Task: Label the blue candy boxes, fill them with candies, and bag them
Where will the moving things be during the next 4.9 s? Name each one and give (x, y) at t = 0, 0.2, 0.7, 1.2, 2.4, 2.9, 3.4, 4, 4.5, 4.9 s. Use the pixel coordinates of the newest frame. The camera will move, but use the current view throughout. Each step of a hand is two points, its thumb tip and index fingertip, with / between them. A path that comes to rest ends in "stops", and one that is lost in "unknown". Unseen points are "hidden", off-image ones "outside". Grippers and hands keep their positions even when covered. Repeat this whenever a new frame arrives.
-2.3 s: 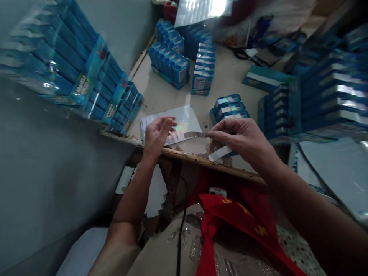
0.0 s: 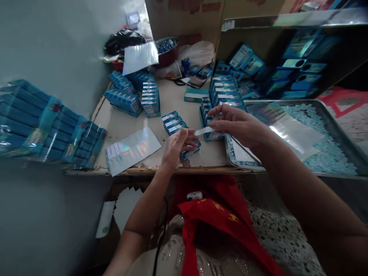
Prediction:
holographic sticker sheet: (133, 151) (133, 151) (133, 151) (133, 151) (133, 151) (133, 151) (133, 151) (138, 169) (136, 172) (139, 171)
tray of blue candy boxes: (123, 102) (123, 102) (123, 102) (123, 106) (134, 126) stops
silver label strip: (203, 131) (194, 132) (160, 119) (152, 103) (118, 112) (121, 116) (124, 114) (120, 114) stops
left hand: (189, 126)/(194, 134) (195, 131)/(191, 138) (143, 118)/(142, 123) (138, 112)/(137, 102) (115, 110)/(113, 120) (117, 115)/(114, 122) (125, 121)/(123, 127) (136, 166)/(134, 156) (128, 160)/(129, 153) (130, 158)/(128, 157)
right hand: (207, 124)/(207, 116) (200, 128)/(198, 118) (165, 118)/(165, 110) (156, 103)/(156, 96) (121, 109)/(120, 102) (125, 113)/(122, 106) (126, 112)/(128, 104) (145, 148)/(147, 146) (138, 156)/(133, 151) (143, 154)/(139, 153)

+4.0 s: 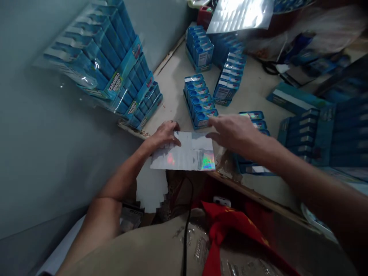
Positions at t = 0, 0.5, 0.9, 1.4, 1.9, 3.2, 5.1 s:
holographic sticker sheet: (184, 151) (185, 155) (187, 155) (185, 156) (188, 155) (190, 151) (192, 153)
left hand: (178, 144)/(179, 133) (176, 135)/(179, 128) (178, 134)/(177, 132) (182, 131)/(180, 132) (182, 129)/(181, 128) (184, 128)/(180, 132) (183, 88)/(178, 92)
right hand: (205, 135)/(208, 133) (189, 137)/(185, 129) (193, 137)/(187, 133) (191, 137)/(188, 137) (197, 133)/(190, 131) (187, 145)/(183, 131) (194, 84)/(197, 85)

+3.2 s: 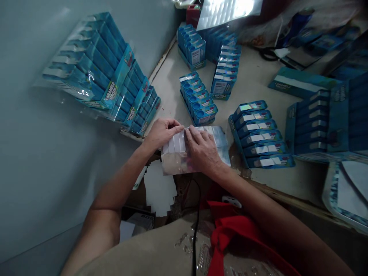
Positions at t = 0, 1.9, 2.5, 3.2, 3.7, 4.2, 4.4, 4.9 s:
silver label strip: hidden (195, 92) (195, 94) (186, 86) (187, 90) (193, 89) stops
left hand: (184, 127)/(181, 132) (180, 88)/(175, 92) (184, 90)/(179, 96) (187, 85)/(179, 97) (184, 90)/(176, 97) (184, 107)/(181, 109) (195, 138)/(192, 128) (190, 133)/(189, 133)
right hand: (189, 144)/(184, 130) (190, 82)/(194, 82) (192, 84)/(194, 84) (189, 80)/(193, 74) (193, 85)/(197, 77) (199, 84)/(202, 69) (209, 96)/(205, 88) (206, 144)/(201, 135)

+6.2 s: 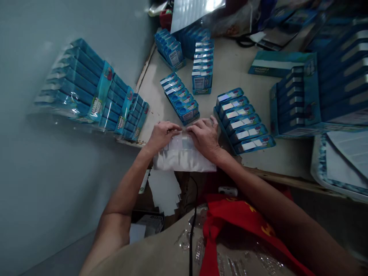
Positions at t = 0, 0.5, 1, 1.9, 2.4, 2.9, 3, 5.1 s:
silver label strip: hidden hidden hidden (177, 108) (174, 99) (179, 96) stops
silver label strip: hidden hidden hidden (185, 117) (184, 107) (183, 99) (182, 99) (183, 102)
left hand: (180, 133)/(181, 132) (179, 131)/(182, 132) (178, 132)/(179, 134) (175, 108)/(172, 116) (172, 99)/(167, 105) (165, 101)/(164, 110) (169, 101)/(169, 108) (178, 118)/(173, 122)
right hand: (189, 130)/(185, 132) (187, 137)/(181, 129) (186, 147)/(186, 149) (174, 100)/(183, 104) unknown

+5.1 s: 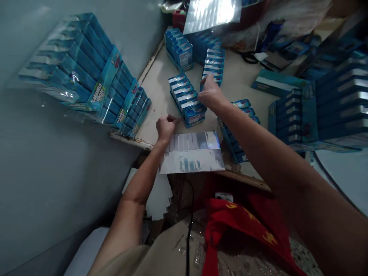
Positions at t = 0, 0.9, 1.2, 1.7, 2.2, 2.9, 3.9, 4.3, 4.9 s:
tray of blue candy boxes: (187, 100) (187, 100) (187, 100) (187, 100) (187, 100) (187, 100) (174, 92) (158, 72) (158, 72)
tray of blue candy boxes: (213, 67) (213, 67) (213, 67) (213, 67) (213, 67) (213, 67) (213, 67) (213, 67) (229, 67)
silver label strip: (177, 78) (177, 78) (177, 78) (177, 78) (177, 78) (177, 78) (168, 70) (155, 51) (155, 51)
silver label strip: (180, 84) (180, 84) (180, 84) (180, 84) (180, 84) (180, 84) (170, 77) (155, 56) (155, 56)
silver label strip: (183, 90) (183, 90) (183, 90) (183, 90) (183, 90) (183, 90) (172, 83) (155, 62) (155, 62)
silver label strip: (186, 97) (186, 97) (186, 97) (186, 97) (186, 97) (186, 97) (174, 90) (156, 67) (156, 67)
silver label strip: (190, 104) (190, 104) (190, 104) (190, 104) (190, 104) (190, 104) (175, 97) (156, 72) (156, 72)
silver label strip: hidden hidden hidden hidden (198, 141) (189, 112) (177, 103) (157, 78) (157, 78)
left hand: (182, 119)/(177, 122) (190, 135)/(190, 134) (188, 132)/(191, 133) (189, 131)/(190, 133) (192, 123)/(191, 133) (187, 113)/(181, 121) (179, 111)/(162, 93) (184, 95)/(176, 81) (210, 79)/(205, 73)
right hand: (194, 88)/(198, 82) (202, 163)/(203, 157) (202, 142)/(198, 131) (202, 143)/(199, 144) (210, 136)/(214, 139) (196, 107)/(199, 110) (175, 99)/(174, 96) (181, 81)/(178, 78) unknown

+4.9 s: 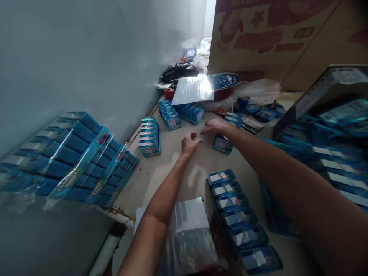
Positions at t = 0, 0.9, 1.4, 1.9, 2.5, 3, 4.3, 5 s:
holographic sticker sheet: (181, 234) (181, 234) (181, 234) (182, 223) (178, 236) (179, 246) (172, 264) (132, 218)
tray of blue candy boxes: (215, 133) (233, 128) stops
tray of blue candy boxes: (170, 114) (171, 111) (179, 137) (181, 171) stops
tray of blue candy boxes: (191, 113) (190, 113) (197, 132) (202, 155) stops
left hand: (201, 140)/(196, 134) (181, 124)/(163, 118) (187, 153)/(169, 143) (188, 205)/(170, 182) (183, 213)/(180, 208) (180, 213)/(184, 215) (179, 230)/(181, 230) (133, 190)/(134, 190)

